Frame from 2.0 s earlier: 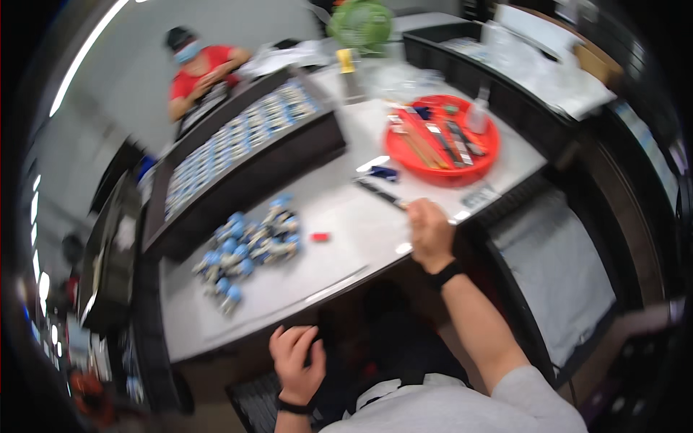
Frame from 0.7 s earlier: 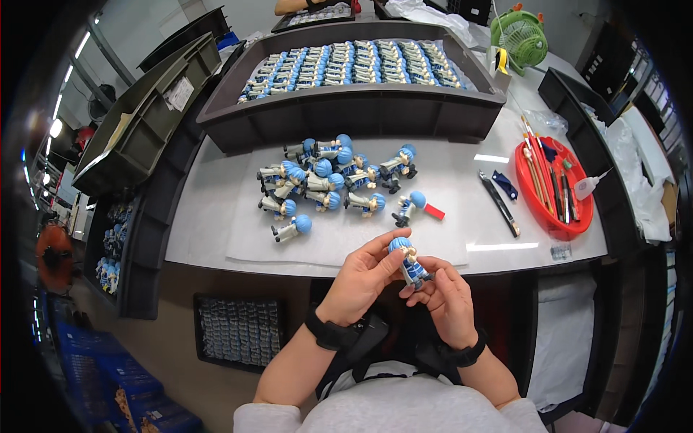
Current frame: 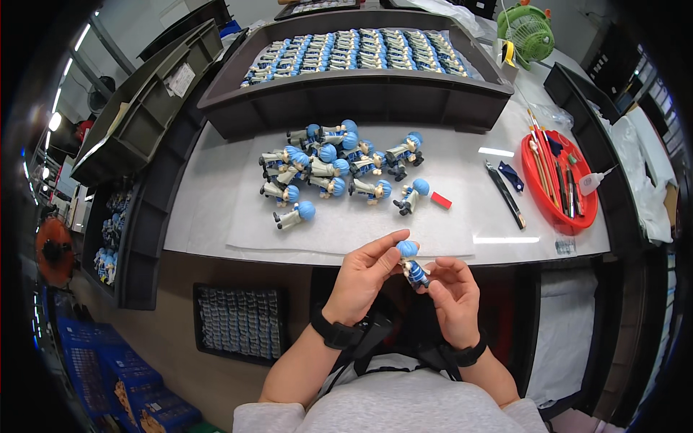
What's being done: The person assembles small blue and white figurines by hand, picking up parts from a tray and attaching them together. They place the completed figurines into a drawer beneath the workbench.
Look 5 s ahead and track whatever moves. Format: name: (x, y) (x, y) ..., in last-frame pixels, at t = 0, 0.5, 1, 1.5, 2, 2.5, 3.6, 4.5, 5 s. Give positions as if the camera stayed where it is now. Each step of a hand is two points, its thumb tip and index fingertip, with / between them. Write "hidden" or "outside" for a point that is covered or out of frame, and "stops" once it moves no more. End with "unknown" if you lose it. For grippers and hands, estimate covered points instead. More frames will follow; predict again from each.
blue-haired figurine: (414, 266) (423, 265) (426, 270) (552, 280) (536, 303) (542, 305) hidden hidden hidden
blue-haired figurine: (413, 196) (413, 196) (413, 196) (413, 196) (413, 196) (413, 196) (419, 266) (431, 266) (435, 275)
left hand: (396, 250)/(407, 232) (403, 251)/(413, 239) (407, 257)/(415, 246) (438, 282)/(446, 254) (447, 292)/(458, 278) (466, 289)/(473, 275) (404, 258)/(413, 240) (409, 262)/(413, 242) (411, 266)/(417, 258)
right hand: (434, 284)/(437, 260) (423, 293)/(458, 265) (423, 296)/(444, 268) (543, 290)/(548, 278) (535, 313)/(540, 313) (544, 306)/(545, 308) (431, 284)/(424, 269) (426, 294)/(459, 264) (424, 297)/(463, 266)

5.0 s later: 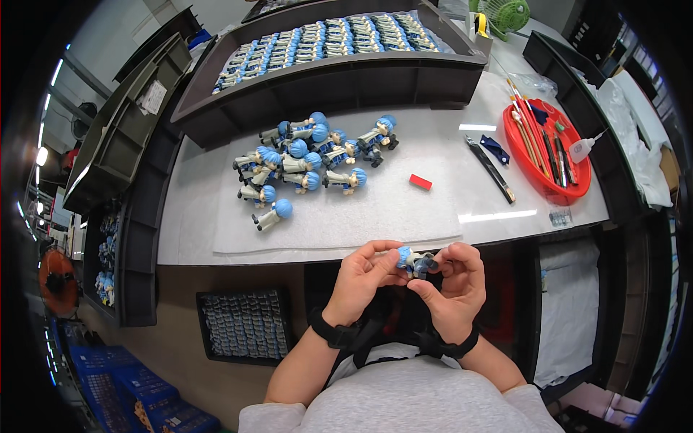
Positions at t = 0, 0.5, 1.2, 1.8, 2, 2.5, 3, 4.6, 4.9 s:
blue-haired figurine: (416, 262) (415, 263) (560, 279) (552, 279) stops
blue-haired figurine: (376, 132) (376, 132) (376, 132) (376, 132) (390, 156) (429, 226) (409, 262) (584, 282) (561, 283)
blue-haired figurine: hidden hidden hidden hidden hidden (389, 131) (389, 131) (362, 128) (379, 110)
left hand: (394, 254)/(402, 244) (399, 264)/(401, 240) (433, 282)/(443, 265) (450, 236)/(462, 215) (398, 134)/(395, 119) (418, 207)/(424, 190) (393, 249)/(401, 229) (387, 120)/(374, 109) (401, 109)/(395, 100)
right hand: (410, 286)/(447, 249) (417, 284)/(430, 253) (550, 283)/(556, 277) (551, 280)/(559, 275) (561, 271)/(564, 264) (486, 268)/(485, 255) (426, 282)/(415, 260) (579, 287)/(587, 282) (560, 285)/(565, 281)

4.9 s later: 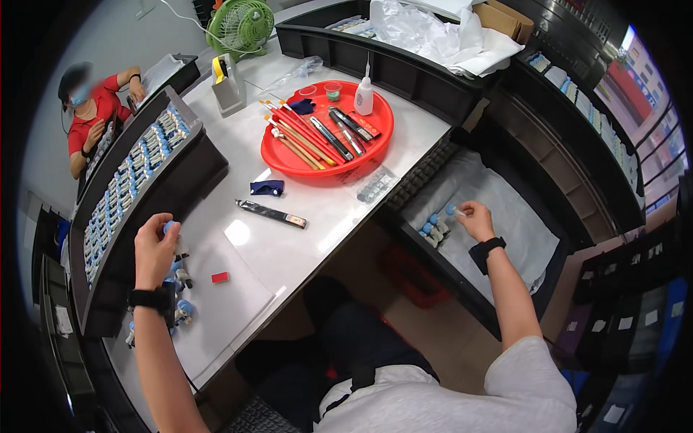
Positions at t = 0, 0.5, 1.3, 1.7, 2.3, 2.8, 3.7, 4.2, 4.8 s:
blue-haired figurine: (457, 213) (446, 214) (434, 225) stops
blue-haired figurine: (172, 234) (232, 327) (256, 351) (255, 354) (255, 349) (327, 275) (460, 204) (438, 218) (438, 218)
blue-haired figurine: (181, 273) (181, 273) (181, 273) (181, 273) (181, 273) (181, 273) (181, 273) (180, 267) (252, 340)
left hand: (176, 228)/(172, 221) (214, 329)/(213, 299) (236, 349)/(240, 329) (244, 348)/(247, 335) (248, 352)/(237, 330) (262, 346)/(246, 327) (241, 319)/(232, 303) (181, 258)/(173, 252) (237, 349)/(233, 324)
right hand: (458, 216)/(462, 208) (448, 211)/(452, 204) (273, 354)/(263, 336) (272, 372)/(261, 336) (283, 367)/(269, 330) (340, 279)/(335, 262) (461, 196)/(463, 190) (351, 288)/(345, 281) (268, 351)/(260, 333)

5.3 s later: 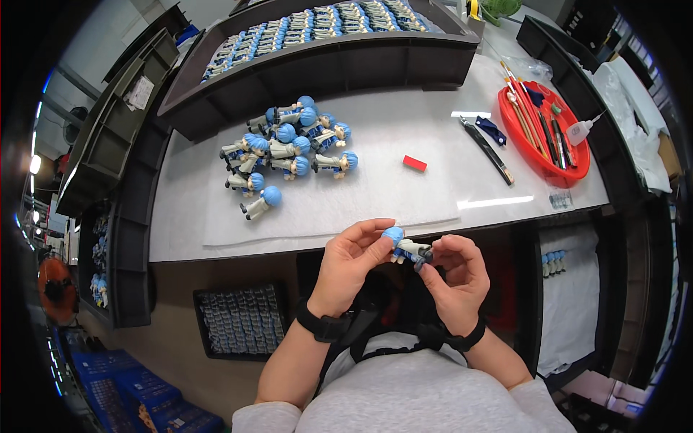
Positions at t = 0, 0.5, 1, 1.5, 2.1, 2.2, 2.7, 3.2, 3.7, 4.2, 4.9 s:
blue-haired figurine: (407, 247) (410, 253) (509, 238) (560, 263) hidden hidden hidden hidden (569, 259) stops
blue-haired figurine: (261, 202) (261, 202) (261, 202) (261, 202) (261, 202) (261, 202) (261, 202) (264, 202) (263, 214) (382, 243) (382, 252)
left hand: (387, 239)/(395, 223) (392, 246)/(399, 228) (391, 236)/(394, 206) (373, 222)/(374, 195) (403, 226)/(410, 208) (406, 227)/(414, 208) (326, 238)/(330, 221) (270, 205)/(270, 187) (277, 221)/(267, 201) (364, 235)/(372, 212) (376, 243)/(387, 226)
right hand: (420, 267)/(440, 241) (423, 273)/(438, 244) (514, 253)/(518, 234) (559, 268)/(564, 266) (557, 258)/(559, 251) (537, 259)/(540, 241) (314, 426)/(265, 412) (310, 427)/(268, 417) (387, 316)/(367, 305) (411, 255)/(391, 246) (391, 284)/(413, 236)

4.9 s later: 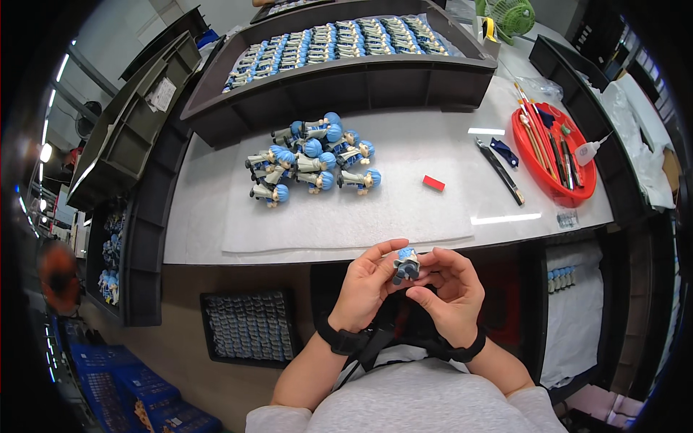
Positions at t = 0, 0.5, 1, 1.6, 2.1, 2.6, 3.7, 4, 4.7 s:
blue-haired figurine: (406, 265) (434, 266) (584, 281) (577, 281) stops
blue-haired figurine: (360, 180) (360, 180) (360, 180) (360, 180) (365, 173) (415, 243) (425, 262) (426, 260) (564, 259)
left hand: (396, 256)/(406, 241) (419, 269)/(420, 242) (412, 258)/(417, 237) (426, 260)/(433, 242) (380, 186)/(384, 167) (404, 228)/(408, 214) (407, 252)/(420, 244) (409, 261)/(408, 234) (438, 253)/(441, 228)
right hand: (410, 295)/(432, 252) (448, 278)/(446, 256) (581, 282)/(585, 281) (577, 278)/(578, 279) (564, 254)/(565, 246) (453, 266)/(432, 255) (433, 283)/(450, 243) (446, 276)/(447, 254) (554, 273)/(558, 261)

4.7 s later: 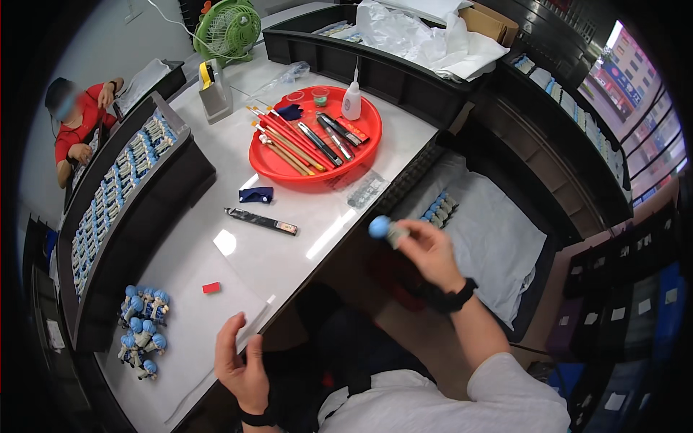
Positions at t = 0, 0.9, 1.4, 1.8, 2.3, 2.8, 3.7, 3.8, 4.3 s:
blue-haired figurine: (389, 231) (461, 191) (455, 195) (448, 199) stops
blue-haired figurine: (158, 306) (158, 306) (160, 298) (172, 313) (228, 352) (247, 359) (250, 361) (250, 361) (256, 357)
left hand: (256, 339)/(239, 320) (256, 332)/(244, 317) (170, 301)/(170, 284) (185, 312)/(183, 301) (209, 349)/(207, 326) (228, 354)/(231, 335) (245, 360)/(237, 342) (246, 361)/(236, 343) (253, 362)/(240, 344)
right hand: (401, 241)/(397, 226) (465, 184)/(469, 179) (384, 234)/(378, 224) (312, 318)/(303, 311) (278, 348)/(265, 340) (274, 356)/(259, 341) (284, 364)/(265, 336) stops

